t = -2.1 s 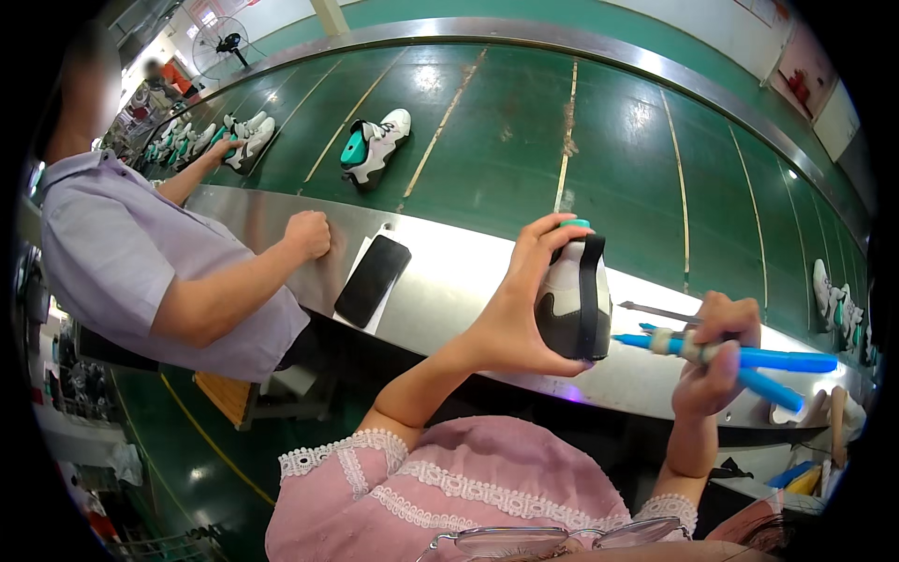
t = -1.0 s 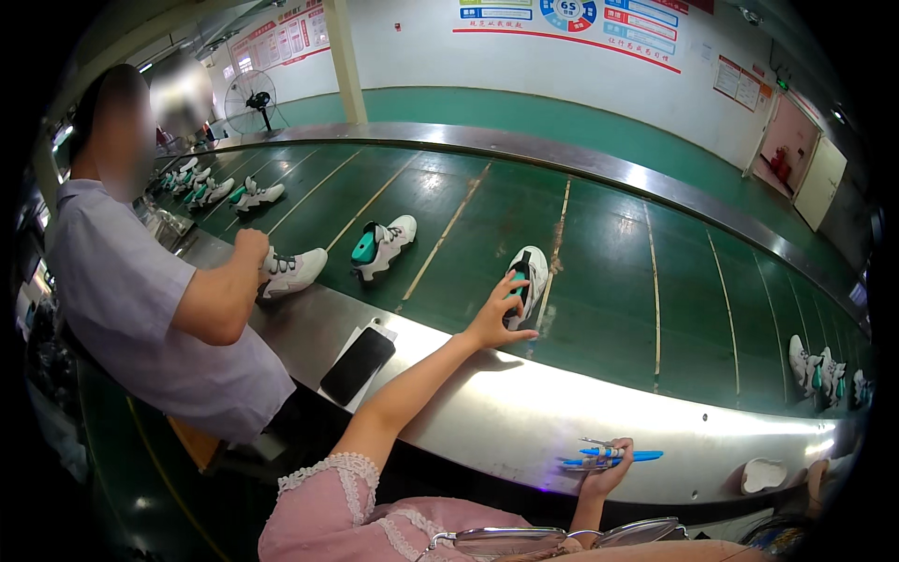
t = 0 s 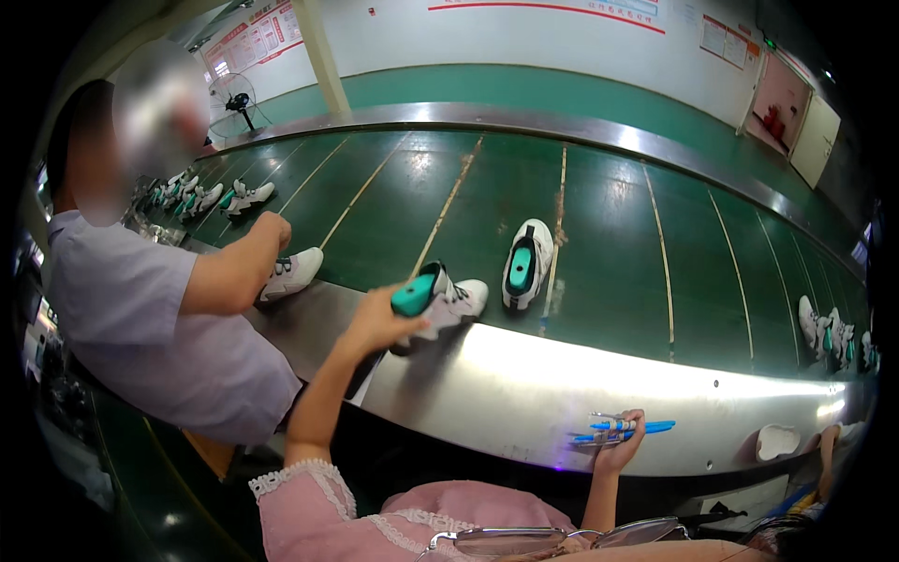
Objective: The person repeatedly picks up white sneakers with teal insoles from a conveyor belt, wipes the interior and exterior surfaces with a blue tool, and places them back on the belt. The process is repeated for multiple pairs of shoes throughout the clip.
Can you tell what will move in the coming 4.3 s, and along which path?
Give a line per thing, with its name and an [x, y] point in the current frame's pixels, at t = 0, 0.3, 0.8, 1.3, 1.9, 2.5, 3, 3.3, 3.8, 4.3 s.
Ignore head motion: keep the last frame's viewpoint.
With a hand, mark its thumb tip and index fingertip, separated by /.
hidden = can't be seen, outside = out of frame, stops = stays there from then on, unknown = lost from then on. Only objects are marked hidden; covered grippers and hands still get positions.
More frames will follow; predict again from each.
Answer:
white sneaker with teal insert: [438, 303] [480, 378] [478, 382] [464, 447] [463, 447] [458, 452] [457, 382] [456, 397] [444, 393] [394, 391]
bundle of blue pens and metal tools: [618, 430] [613, 431] [615, 421] [617, 421] [572, 482] [584, 491] [609, 453] [575, 445] [557, 442] [552, 450]
left hand: [427, 325]/[414, 290] [478, 432]/[443, 383] [502, 324]/[491, 324] [516, 439]/[510, 395] [523, 433]/[519, 392] [523, 444]/[521, 407] [495, 333]/[477, 305] [480, 334]/[457, 310] [445, 457]/[447, 481] [429, 461]/[431, 382]
right hand: [644, 416]/[631, 422] [637, 418]/[623, 423] [640, 416]/[626, 412] [612, 411]/[630, 406] [553, 470]/[601, 489] [554, 495]/[611, 493] [592, 446]/[628, 434] [593, 432]/[588, 428] [571, 424]/[558, 433] [572, 435]/[553, 440]

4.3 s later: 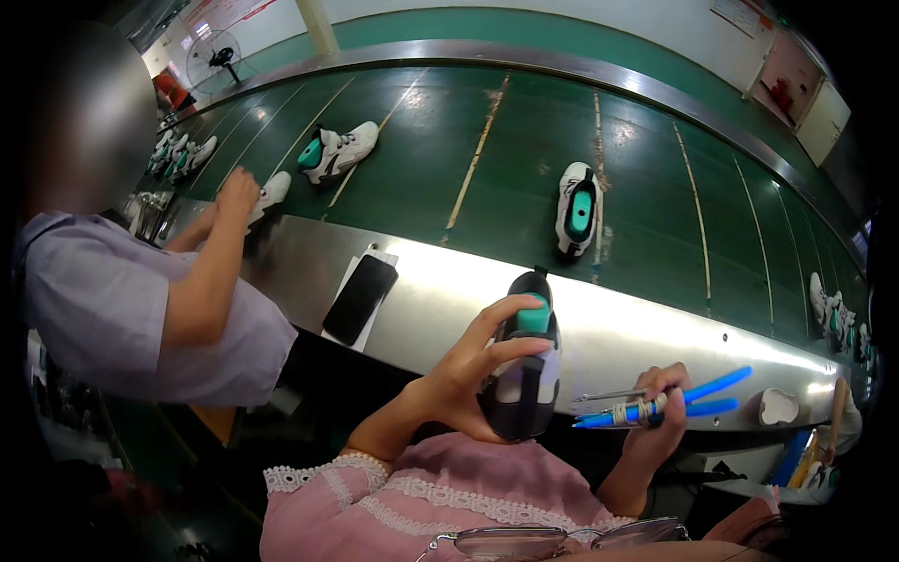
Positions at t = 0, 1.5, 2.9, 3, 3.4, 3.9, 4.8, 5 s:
white sneaker with teal insert: [523, 358] [505, 336] [521, 206] [525, 193] stops
bundle of blue pens and metal tools: [653, 406] [612, 405] [608, 377] [608, 378] [610, 378] [605, 375] [596, 375] [594, 375]
left hand: [526, 428]/[549, 343] [521, 400]/[539, 301] [529, 281]/[526, 241] [530, 277]/[531, 238] [523, 282]/[517, 250] [519, 280]/[512, 263] [509, 280]/[503, 261] unknown
right hand: [677, 391]/[649, 396] [592, 399]/[588, 385] [630, 365]/[617, 371] [630, 366]/[617, 371] [635, 367]/[621, 371] [633, 364]/[618, 367] [626, 363]/[610, 365] [624, 364]/[608, 366]

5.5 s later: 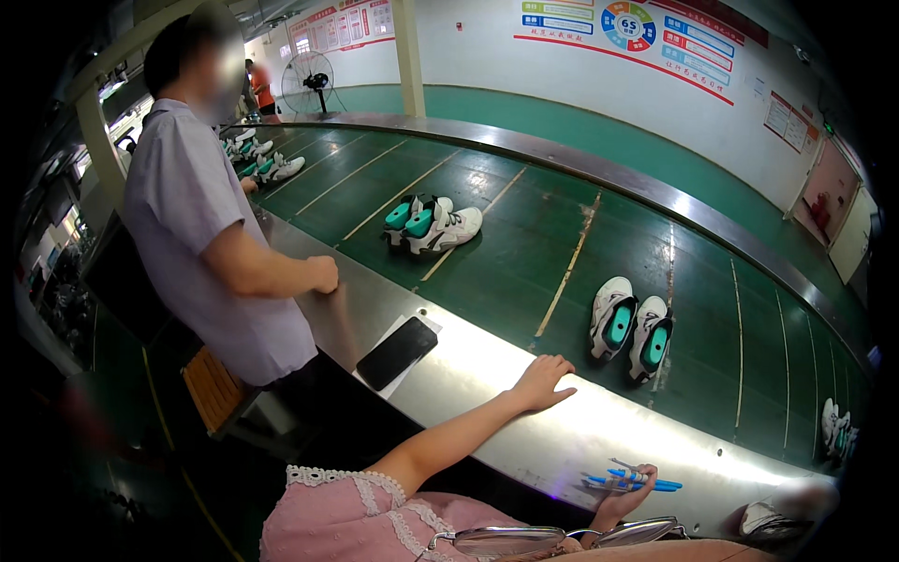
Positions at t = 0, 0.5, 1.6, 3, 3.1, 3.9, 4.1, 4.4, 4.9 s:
white sneaker with teal insert: [444, 229] [444, 229] [444, 229] [444, 229] [444, 229] [460, 236] [477, 310] [496, 380] [490, 388]
bundle of blue pens and metal tools: [628, 481] [625, 480] [619, 478] [604, 474] [605, 474] [592, 470] [589, 474] [585, 471] [590, 465]
right hand: [656, 473]/[642, 474] [651, 472]/[639, 473] [644, 470]/[632, 471] [633, 468]/[619, 467] [632, 468]/[618, 467] [619, 465]/[602, 465] [615, 469]/[598, 468] [611, 466]/[594, 468] [619, 468]/[601, 460]

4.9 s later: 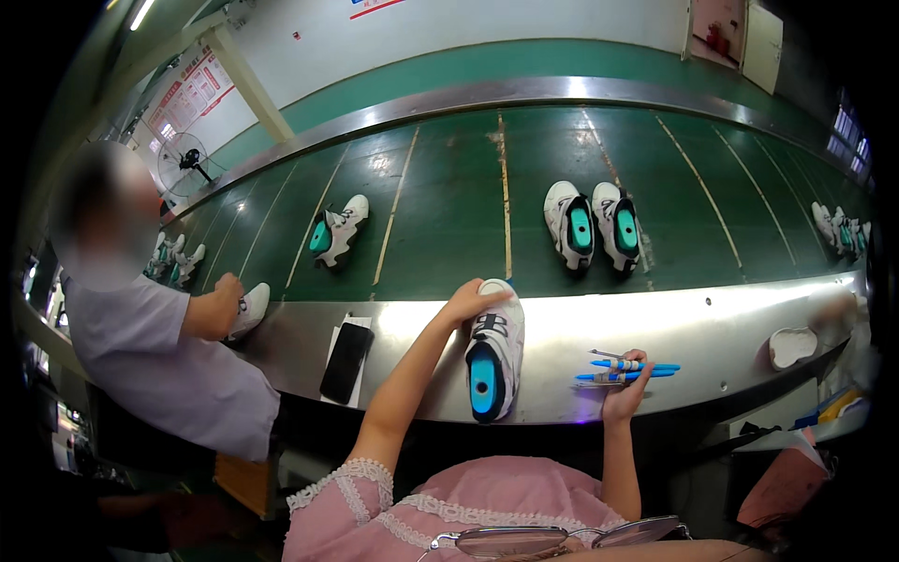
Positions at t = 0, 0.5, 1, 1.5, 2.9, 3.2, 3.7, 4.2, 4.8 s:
white sneaker with teal insert: [493, 350] [467, 411] [480, 413] [475, 413] [465, 385] [453, 382] [431, 389] [414, 381] [407, 380]
bundle of blue pens and metal tools: [624, 371] [626, 369] [613, 414] [565, 437] [570, 396] [559, 404] [556, 398] [501, 439] [480, 450]
left hand: [503, 294]/[488, 289] [511, 394]/[489, 354] [527, 393]/[520, 352] [515, 394]/[511, 351] [463, 331]/[439, 304] [462, 461]/[458, 446] [460, 450]/[443, 411] [451, 439]/[419, 359] [446, 443]/[409, 358]
right hand: [651, 360]/[630, 361] [653, 359]/[640, 355] [605, 402]/[647, 407] [550, 445]/[602, 442] [585, 378]/[579, 375] [579, 379]/[565, 388] [573, 375]/[560, 386] [499, 434]/[513, 424] [468, 454]/[494, 434]

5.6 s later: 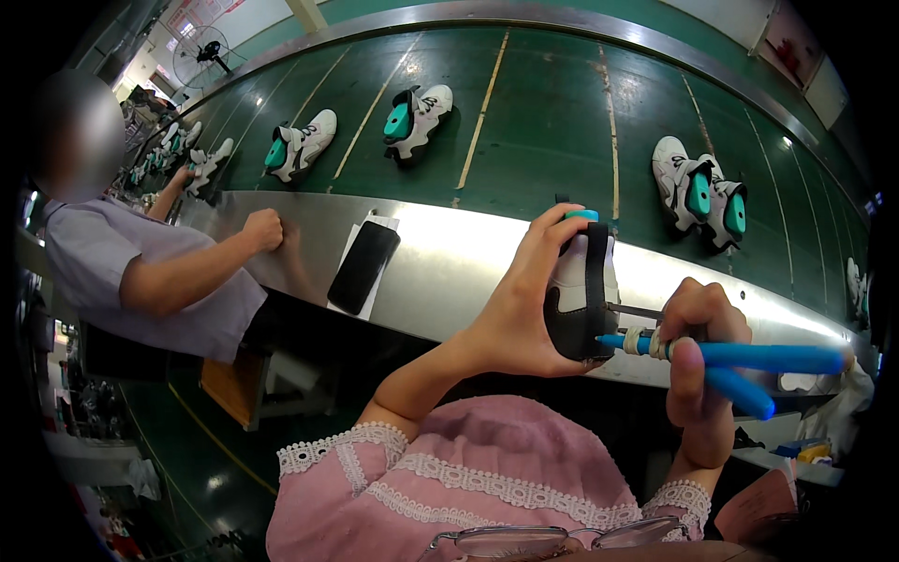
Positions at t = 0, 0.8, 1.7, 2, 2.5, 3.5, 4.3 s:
white sneaker with teal insert: [582, 288] [541, 302] [570, 150] stops
white sneaker with teal insert: [417, 121] [417, 121] [417, 121] [423, 118] [482, 272] [467, 308] [465, 340]
bundle of blue pens and metal tools: [698, 354] [648, 349] [643, 337] [644, 333] [638, 337] [647, 340] [582, 400]
left hand: [596, 352]/[593, 220] [529, 395]/[548, 389] [414, 158]/[367, 132] [436, 143]/[408, 124] [483, 334]/[442, 276] [518, 285]/[498, 237] [527, 336]/[529, 283]
right hand: [670, 342]/[667, 329] [667, 336]/[654, 343] [669, 328]/[654, 331] [669, 324]/[656, 324] [664, 330]/[651, 328] [667, 338]/[665, 329] [562, 370]/[619, 410]

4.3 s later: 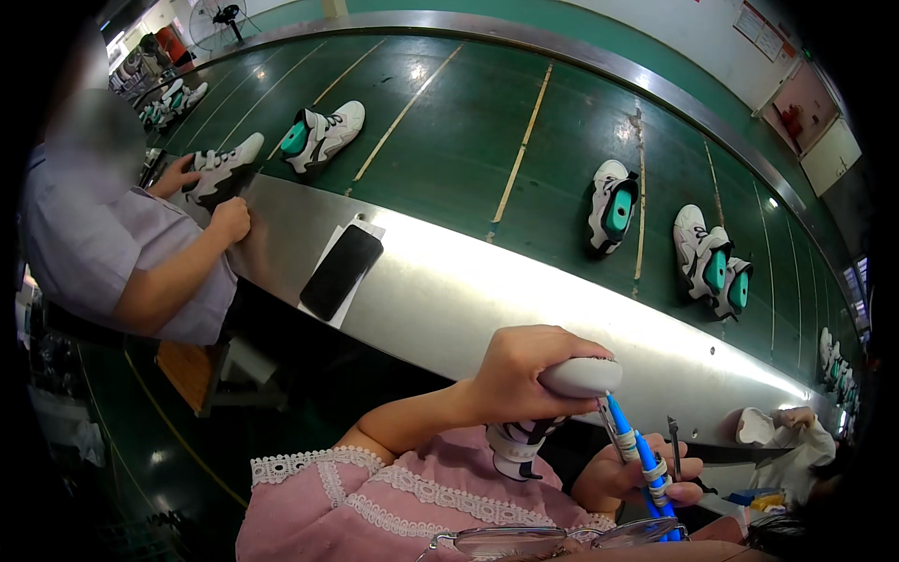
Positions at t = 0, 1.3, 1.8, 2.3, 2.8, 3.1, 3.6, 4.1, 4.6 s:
white sneaker with teal insert: [548, 409] [508, 352] [506, 346] [517, 370] [514, 370] [503, 364] [490, 357] [477, 350] [473, 332]
bundle of blue pens and metal tools: [643, 464] [610, 417] [605, 418] [631, 454] [611, 480] [604, 481] [594, 479] [585, 477] [580, 456]
left hand: [590, 402]/[607, 355] [538, 309]/[527, 248] [484, 416]/[493, 436] [511, 441]/[550, 349] [520, 449]/[567, 356] [514, 447]/[556, 350] unknown
right hand: [632, 439]/[669, 470] [644, 402]/[625, 401] [639, 399]/[617, 406] [671, 447]/[636, 437] [645, 492]/[608, 461] [635, 494]/[605, 462] [621, 494]/[600, 464] [610, 493]/[592, 464] [577, 465]/[570, 431]

